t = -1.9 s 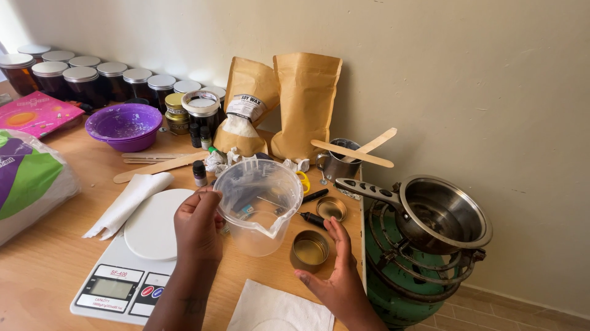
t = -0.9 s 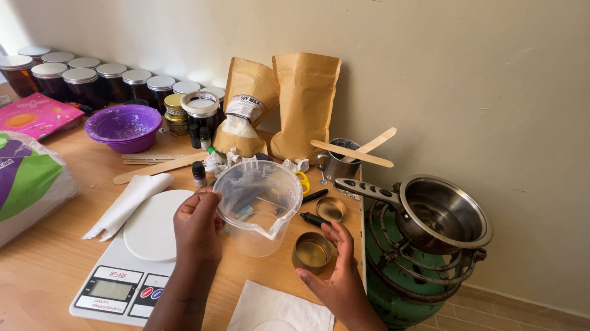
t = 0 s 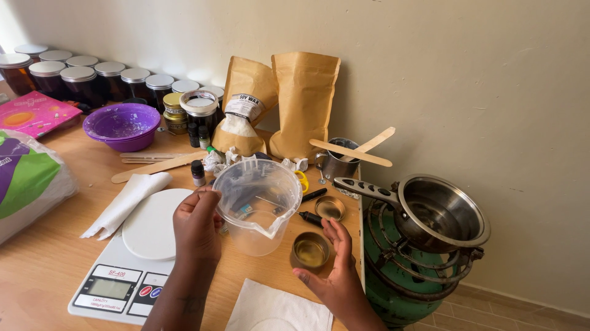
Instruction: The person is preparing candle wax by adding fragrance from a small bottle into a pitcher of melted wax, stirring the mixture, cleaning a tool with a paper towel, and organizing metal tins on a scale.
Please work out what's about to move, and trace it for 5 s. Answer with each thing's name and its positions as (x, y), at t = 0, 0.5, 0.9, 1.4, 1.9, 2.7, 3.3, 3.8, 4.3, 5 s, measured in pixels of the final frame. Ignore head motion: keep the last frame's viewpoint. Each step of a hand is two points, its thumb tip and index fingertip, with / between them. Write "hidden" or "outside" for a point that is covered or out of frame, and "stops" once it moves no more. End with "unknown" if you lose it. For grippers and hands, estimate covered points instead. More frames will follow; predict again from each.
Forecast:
clear plastic measuring pitcher: (257, 204) (257, 204) (257, 204) (257, 204) (256, 205) (258, 205) (257, 209) (254, 206) (247, 201) (242, 198)
black probe thermometer: (309, 217) (309, 217) (309, 217) (309, 217) (309, 217) (309, 217) (309, 217) (309, 217) (306, 216) (325, 212)
left hand: (218, 194)/(219, 202) (218, 195)/(215, 211) (217, 194)/(218, 205) (218, 195)/(218, 205) (217, 194)/(217, 207) (220, 196)/(216, 211) (218, 196)/(213, 209) (215, 196)/(209, 214) (209, 196)/(204, 211) (203, 195)/(197, 211)
right hand: (296, 269)/(331, 220) (298, 269)/(333, 221) (298, 269)/(330, 221) (299, 269)/(330, 221) (299, 268)/(332, 220) (307, 264)/(341, 226) (307, 266)/(339, 226) (331, 247)/(343, 224) (326, 231)/(327, 221) (345, 224)/(347, 213)

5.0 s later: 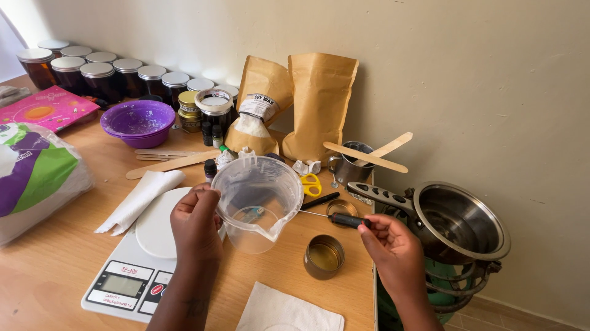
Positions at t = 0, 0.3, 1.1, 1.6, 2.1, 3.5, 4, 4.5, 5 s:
clear plastic measuring pitcher: (256, 200) (251, 199) (246, 195) (253, 199) (253, 199) (257, 201) (260, 202) (262, 203) (201, 194)
small round gold tin: (324, 257) (324, 257) (324, 257) (324, 257) (324, 257) (345, 207) (341, 203) (337, 197) (337, 197)
gold tin lid: (342, 210) (342, 210) (342, 210) (341, 213) (314, 220) stops
black probe thermometer: (341, 219) (320, 230) (281, 226) (287, 226) stops
left hand: (217, 196)/(211, 212) (211, 194)/(208, 209) (205, 193)/(200, 212) (212, 195)/(206, 211) (214, 196)/(208, 212) (218, 196)/(212, 215) (220, 197)/(215, 215) (221, 197)/(215, 213) (148, 177)/(133, 205)
right hand: (360, 231)/(362, 220) (327, 251)/(330, 233) (278, 255)/(269, 243) (360, 220)/(359, 210) (349, 237)/(349, 219) (336, 220)/(365, 196) (338, 219)/(360, 208) (351, 220)/(358, 207) (352, 218)/(355, 205)

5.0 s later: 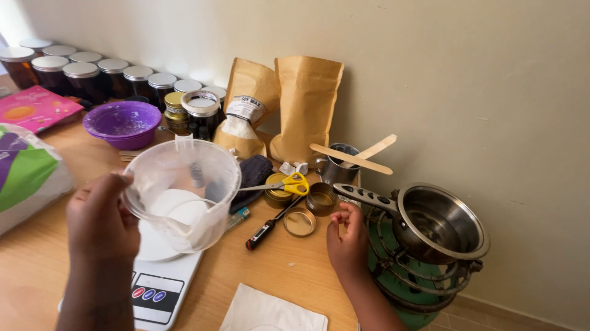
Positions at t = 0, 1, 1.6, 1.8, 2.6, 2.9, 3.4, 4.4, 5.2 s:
clear plastic measuring pitcher: (183, 195) (155, 190) stops
white paper napkin: (275, 313) (277, 314) (294, 247) (297, 245) (261, 264) (264, 258) (252, 254) (253, 271) (258, 256)
left hand: (128, 177)/(110, 206) (192, 225)/(224, 232) (255, 220)/(304, 210) (245, 218)/(289, 213) (252, 220)/(250, 253) (256, 220)/(249, 242) (235, 210)/(264, 214) (239, 214)/(241, 247) (254, 212)/(274, 223)
right hand: (336, 219)/(340, 206) outside/(235, 318) (282, 255)/(292, 215) (259, 292)/(272, 230) (281, 298)/(228, 305) (303, 267)/(260, 292) (266, 293)/(268, 312) (240, 291)/(247, 279) (274, 309)/(252, 280)

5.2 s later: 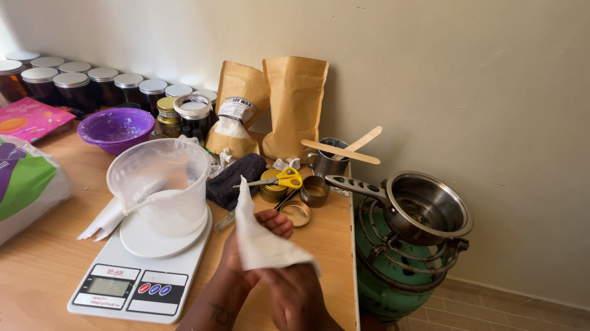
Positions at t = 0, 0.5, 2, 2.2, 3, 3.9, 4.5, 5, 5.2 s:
white paper napkin: (263, 244) (303, 221) (308, 246) (240, 268) (236, 290) (296, 229) (293, 289) (311, 244) (313, 233)
left hand: (255, 206)/(275, 216) (248, 201)/(299, 211) (258, 207)/(286, 227) (276, 217)/(293, 233) (288, 218)/(304, 233) (307, 244)/(307, 221) (299, 245)/(310, 213) (310, 233)/(293, 203) (303, 234)/(294, 203)
right hand: (281, 289)/(259, 264) (275, 263)/(269, 243) (323, 255)/(316, 249) (260, 298)/(249, 284) (256, 308)/(251, 315) (309, 252)/(300, 226) (309, 242)/(293, 270) (335, 236)/(320, 231) (322, 242)/(321, 221)

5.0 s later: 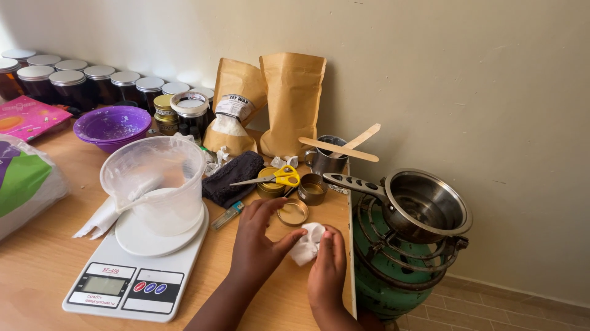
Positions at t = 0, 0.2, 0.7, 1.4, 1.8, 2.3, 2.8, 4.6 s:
clear plastic measuring pitcher: (156, 186) (156, 186) (156, 186) (156, 186) (156, 186) (156, 186) (156, 186) (302, 230)
white paper napkin: (307, 243) (308, 232) (295, 264) (310, 242) (268, 232) (71, 171) (99, 188) (99, 188)
white digital kitchen scale: (140, 257) (140, 257) (140, 257) (140, 257) (140, 257) (140, 257) (143, 254) (278, 297)
left hand: (304, 231)/(287, 201) (298, 233)/(288, 201) (307, 237)/(300, 219) (312, 253)/(310, 242) (269, 233)/(263, 248) (71, 181)/(69, 176) (89, 220)/(88, 241) (246, 229)/(237, 263)
right hand: (331, 235)/(316, 229) (317, 241)/(316, 219) (311, 234)/(301, 250) (324, 237)/(305, 221) (304, 240)/(298, 234) (297, 243)/(290, 245) (259, 267)/(253, 258) (328, 313)/(322, 298)

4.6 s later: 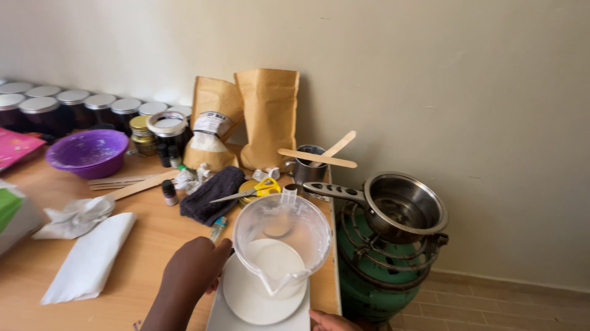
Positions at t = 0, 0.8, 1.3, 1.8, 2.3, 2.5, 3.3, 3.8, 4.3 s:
clear plastic measuring pitcher: (281, 241) (274, 227) (268, 225) (269, 227) (269, 226) (268, 225) (273, 214) (273, 214) (267, 215)
white digital kitchen scale: (262, 311) (256, 295) (251, 293) (250, 295) (250, 294) (249, 294) (253, 279) stops
left hand: (223, 246)/(216, 281) (218, 231)/(212, 259) (226, 223)/(219, 240) (227, 226)/(211, 248) (205, 216)/(199, 253) (208, 218)/(194, 254) (183, 211)/(219, 235) (170, 210)/(203, 230) (204, 214)/(220, 246)
right hand: (315, 321)/(309, 306) (299, 305)/(306, 281) (303, 247)/(294, 239) (306, 246)/(309, 245) (312, 237)/(319, 219) (303, 248)/(304, 259) (302, 253)/(295, 230) (305, 250)/(300, 237) (295, 257)/(294, 233)

